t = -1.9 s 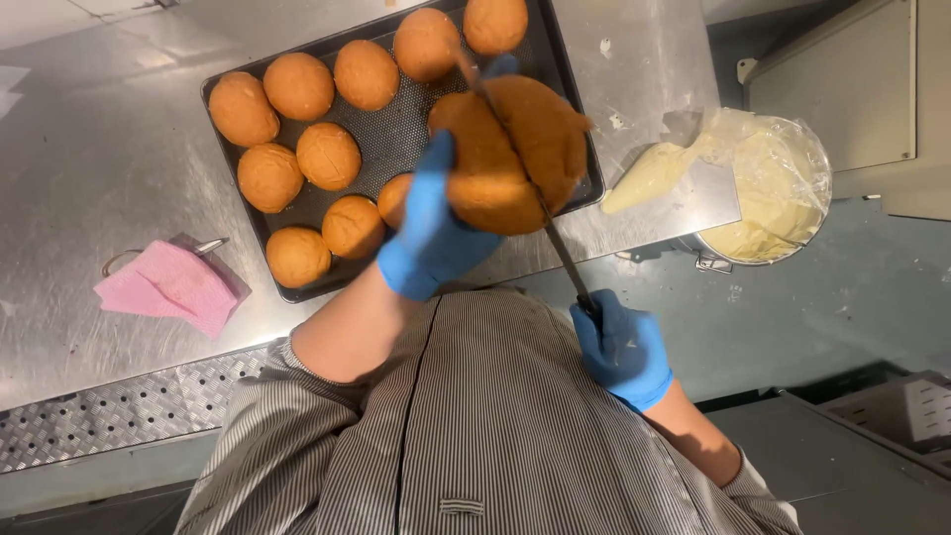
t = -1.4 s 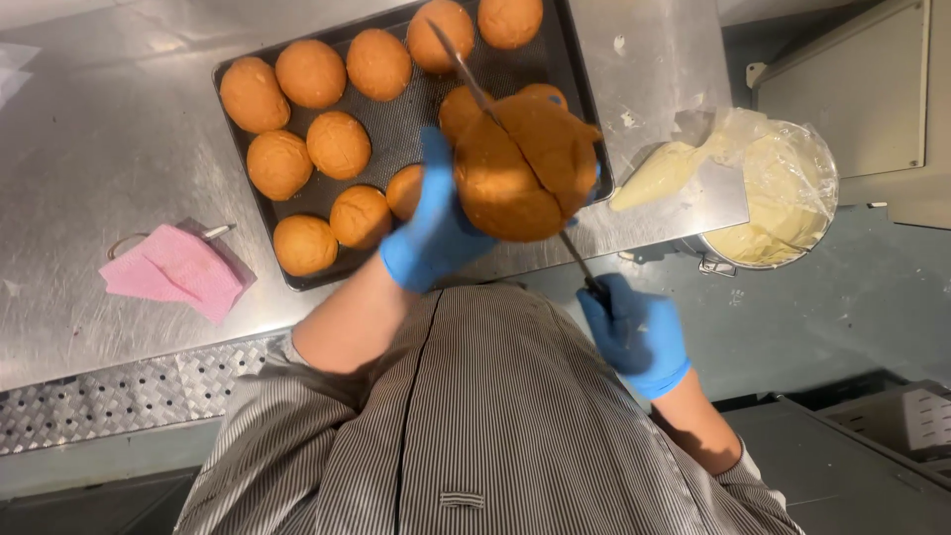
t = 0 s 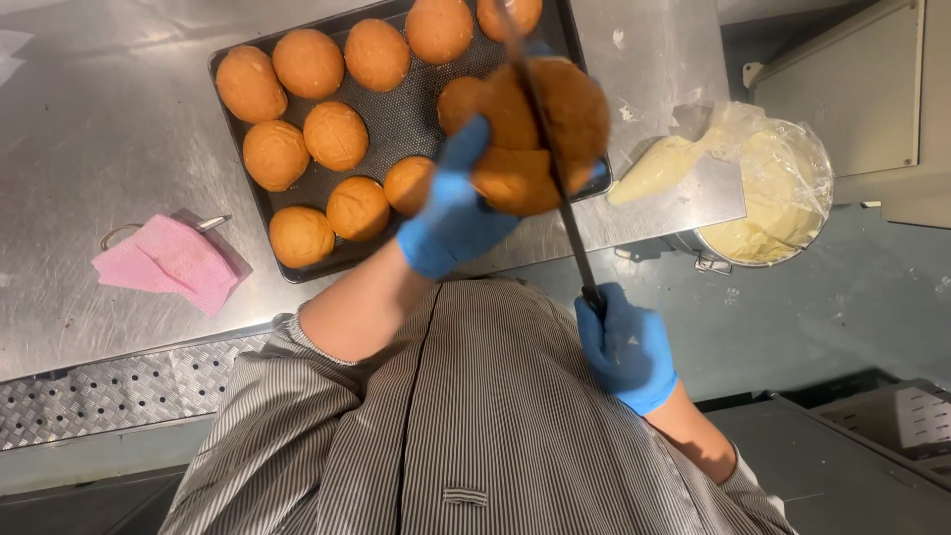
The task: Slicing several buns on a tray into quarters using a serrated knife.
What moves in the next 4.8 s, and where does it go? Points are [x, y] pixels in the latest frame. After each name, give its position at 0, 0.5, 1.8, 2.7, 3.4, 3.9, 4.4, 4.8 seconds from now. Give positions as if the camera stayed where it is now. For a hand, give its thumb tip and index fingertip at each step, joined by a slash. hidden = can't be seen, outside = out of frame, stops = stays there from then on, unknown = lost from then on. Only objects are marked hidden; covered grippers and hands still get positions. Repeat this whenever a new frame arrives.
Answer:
serrated knife: [556, 171] [545, 139] [621, 131] [710, 132] [557, 145] [535, 172] [549, 166] [539, 147]
round golden bun: [538, 137] [540, 158] [414, 108] [409, 118] stops
round golden bun: [464, 107] [464, 107] [464, 107] [638, 190] [525, 155] [514, 147] [542, 164] [554, 176]
left hand: [484, 123]/[539, 104] [485, 143]/[542, 125] [469, 158]/[453, 92] [604, 267]/[635, 140] [455, 164]/[527, 147] [461, 165]/[526, 143] [493, 169]/[543, 153] [489, 173]/[549, 164]
right hand: [581, 299]/[591, 298] [562, 274]/[572, 275] [620, 247]/[623, 262] [674, 195]/[648, 180] [589, 286]/[594, 274] [579, 298]/[585, 293] [578, 301]/[587, 299] [571, 285]/[583, 285]

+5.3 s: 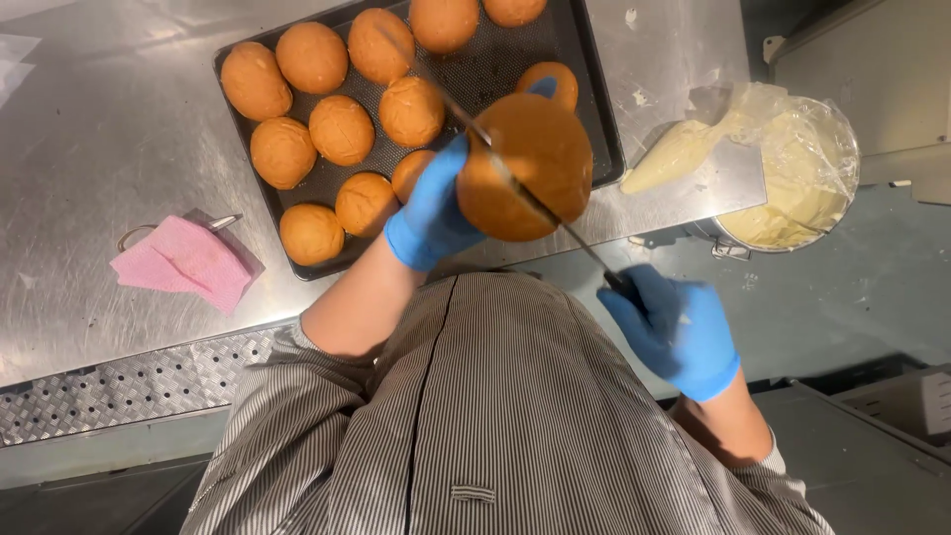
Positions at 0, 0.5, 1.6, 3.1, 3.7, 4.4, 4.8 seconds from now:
serrated knife: [514, 184] [625, 151] [555, 157] [612, 166] [564, 143] [571, 137] [564, 126]
round golden bun: [525, 166] [530, 132] [543, 154] [502, 152] [538, 145] [564, 146] [562, 149]
left hand: [465, 143]/[528, 125] [477, 127]/[523, 105] [484, 138]/[534, 119] [448, 144]/[518, 114] [479, 133]/[534, 101] [502, 140]/[561, 117] [508, 149]/[559, 126]
right hand: [604, 293]/[620, 284] [656, 282]/[664, 277] [597, 285]/[609, 288] [638, 298]/[638, 294] [590, 274]/[596, 267] [584, 275]/[593, 271] [578, 265]/[588, 265]

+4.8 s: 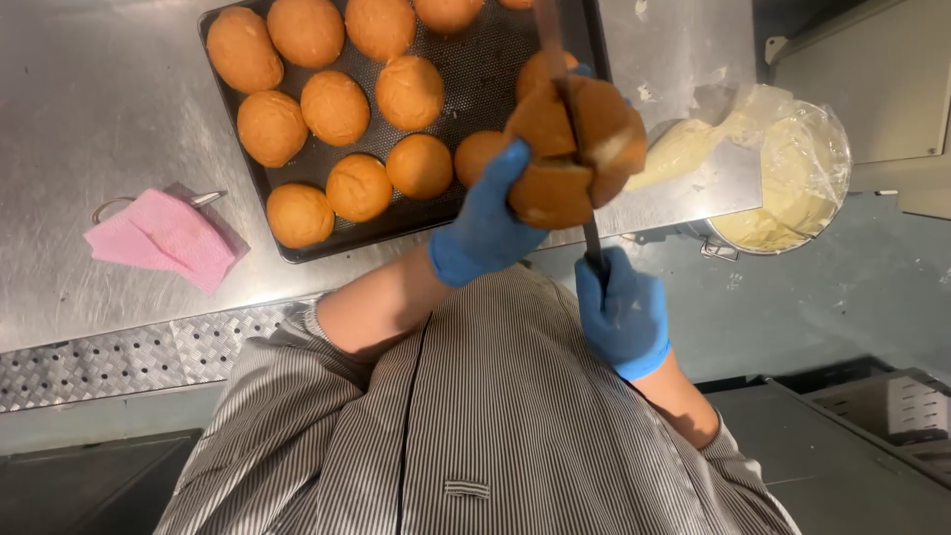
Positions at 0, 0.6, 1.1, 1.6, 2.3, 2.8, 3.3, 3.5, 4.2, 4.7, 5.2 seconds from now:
serrated knife: [572, 126] [546, 121] [536, 126] [672, 136] [729, 150] [704, 34] [534, 98] [546, 99] [513, 138] [507, 112] [541, 127]
round golden bun: [575, 152] [541, 130] [536, 100] [509, 85] [452, 68] stops
round golden bun: [545, 74] [545, 74] [545, 74] [545, 74] [593, 152] [603, 153] [529, 112] [546, 143] [503, 128] [523, 143] [500, 121]
left hand: [515, 148]/[568, 127] [486, 125]/[541, 93] [501, 120]/[490, 65] [497, 98]/[509, 47] [535, 183]/[574, 122] [512, 142]/[575, 101] [440, 101]/[524, 72] [481, 138]/[540, 114] [443, 122]/[516, 91] [446, 148]/[510, 131] [427, 91]/[507, 59]
right hand: [581, 268]/[590, 268] [568, 267]/[578, 269] [581, 262]/[581, 273] [664, 256]/[667, 274] [651, 247]/[643, 249] [589, 229]/[611, 194] [590, 271]/[598, 265] [579, 260]/[590, 261] [555, 282]/[568, 278] [566, 275]/[565, 278] [590, 281]/[601, 282]

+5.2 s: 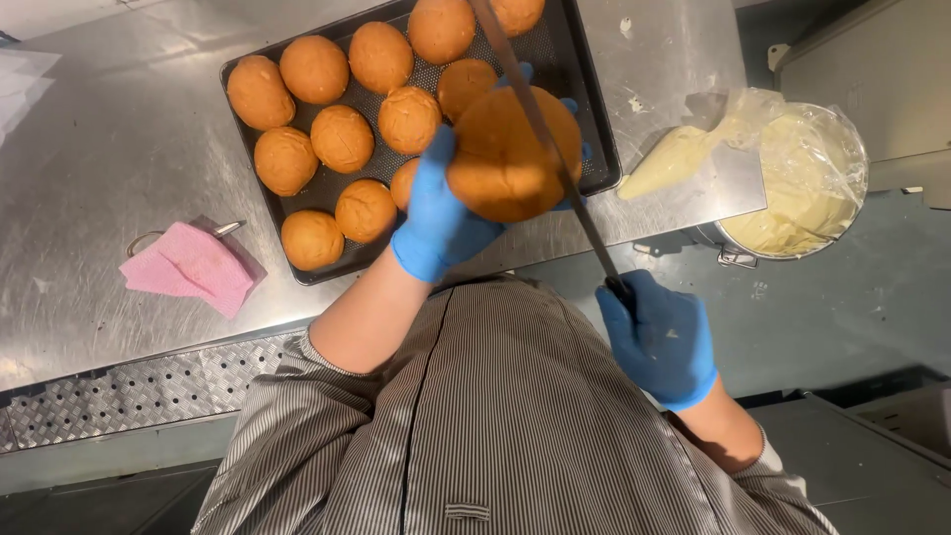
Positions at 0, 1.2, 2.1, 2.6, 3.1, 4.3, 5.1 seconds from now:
serrated knife: [553, 152] [551, 136] [585, 155] [561, 148] [568, 160] [645, 109] [307, 169]
round golden bun: [514, 153] [557, 164] [516, 148] [537, 124] [555, 123] [535, 79] [536, 77]
left hand: [446, 127]/[519, 92] [497, 155]/[555, 145] [457, 120]/[514, 87] [480, 122]/[527, 101] [499, 127]/[543, 97] [507, 56]/[500, 42] [314, 225]/[284, 224]
right hand: [605, 295]/[617, 296] [584, 268]/[597, 276] [617, 288]/[612, 282] [590, 275]/[597, 271] [595, 293]/[604, 297] [637, 230]/[634, 242] [359, 221]/[365, 227]

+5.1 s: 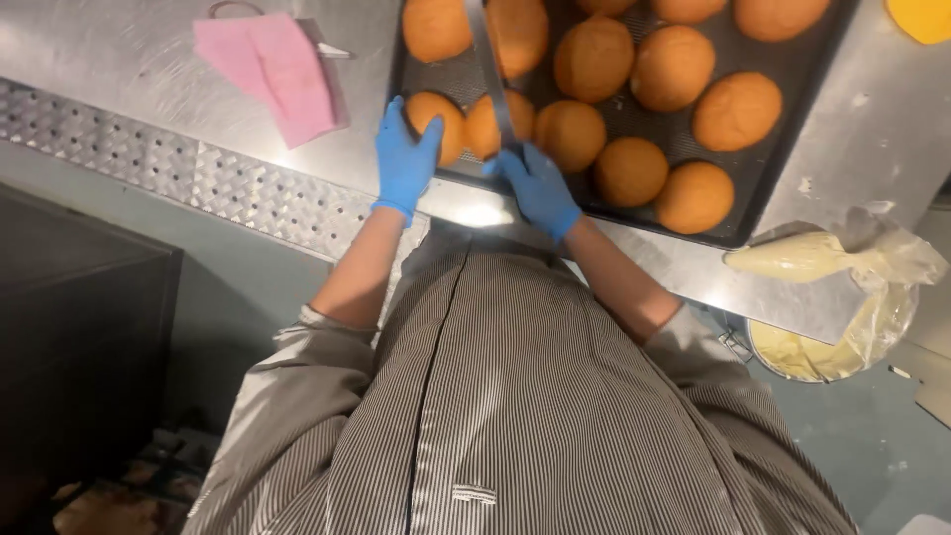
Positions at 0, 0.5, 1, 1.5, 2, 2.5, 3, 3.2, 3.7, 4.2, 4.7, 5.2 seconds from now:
serrated knife: [487, 67] [559, 50] [657, 132] [753, 209] [706, 217] [720, 194] [709, 213] [746, 216] [724, 216] [688, 227] [704, 206] [691, 215]
round golden bun: [432, 128] [410, 131] [637, 153] [817, 266] [818, 275] [781, 273] [778, 266] [772, 247] [786, 269] [780, 259] [751, 263] [783, 290]
left hand: [439, 121]/[405, 98] [382, 132]/[390, 103] [533, 101]/[616, 81] [679, 172]/[744, 166] [693, 192]/[758, 166] [675, 217]/[734, 201] [662, 144]/[725, 152] [648, 138]/[721, 143] [666, 169]/[728, 157] [651, 159]/[723, 152] [655, 214]/[700, 203] [619, 173]/[718, 189]
right hand: [507, 159]/[502, 164] [542, 125]/[533, 131] [656, 293]/[667, 285] [699, 348]/[709, 348] [679, 362]/[689, 364] [678, 338]/[689, 342] [723, 372]/[734, 368] [719, 374]/[732, 378] [696, 361]/[712, 374] [681, 368]/[694, 375] [673, 352]/[684, 360] [689, 356]/[701, 361]

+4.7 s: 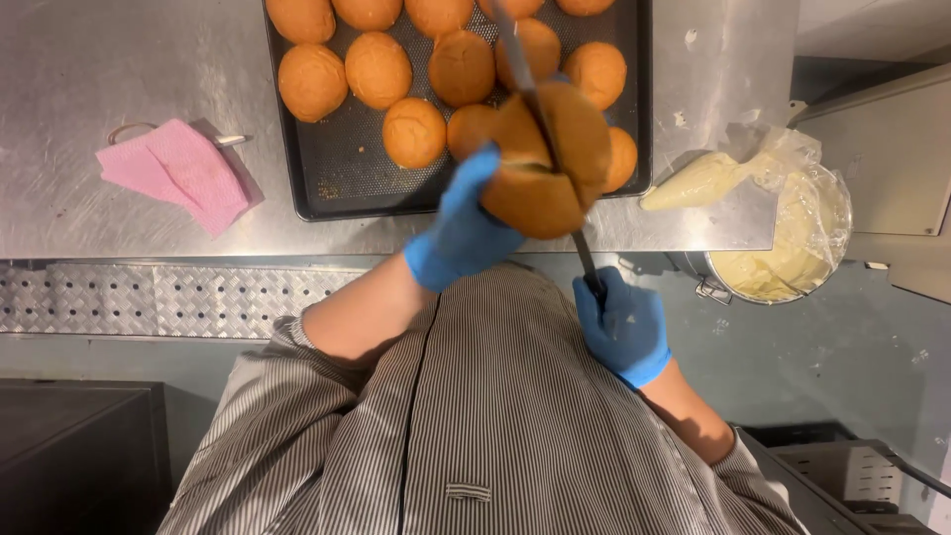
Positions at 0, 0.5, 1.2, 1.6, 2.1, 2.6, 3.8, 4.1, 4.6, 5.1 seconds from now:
serrated knife: [548, 149] [541, 160] [563, 137] [549, 149] [554, 142] [551, 122] [465, 120] [521, 96] [489, 75] [572, 73]
round golden bun: [544, 160] [531, 157] [531, 140] [516, 108] [539, 126] [540, 144] [346, 136] [304, 151] [321, 147] [321, 147]
round golden bun: [413, 132] [413, 132] [413, 132] [413, 132] [413, 132] [413, 132] [413, 132] [413, 132] [399, 128] [440, 132]
left hand: [498, 164]/[539, 146] [438, 135]/[532, 124] [486, 125]/[529, 71] [477, 100]/[521, 83] [491, 132]/[528, 104] [487, 124]/[537, 105] [344, 140]/[325, 116] [363, 157]/[332, 121] [424, 161]/[379, 103] [435, 172]/[421, 99]
right hand: [577, 284]/[589, 287] [589, 281]/[602, 283] [591, 277]/[600, 275] [588, 287]/[600, 290] [582, 282]/[593, 282] [571, 259]/[585, 263] [527, 233]/[544, 235] [561, 214]/[575, 217] [485, 144]/[473, 144] [525, 152]/[509, 147]

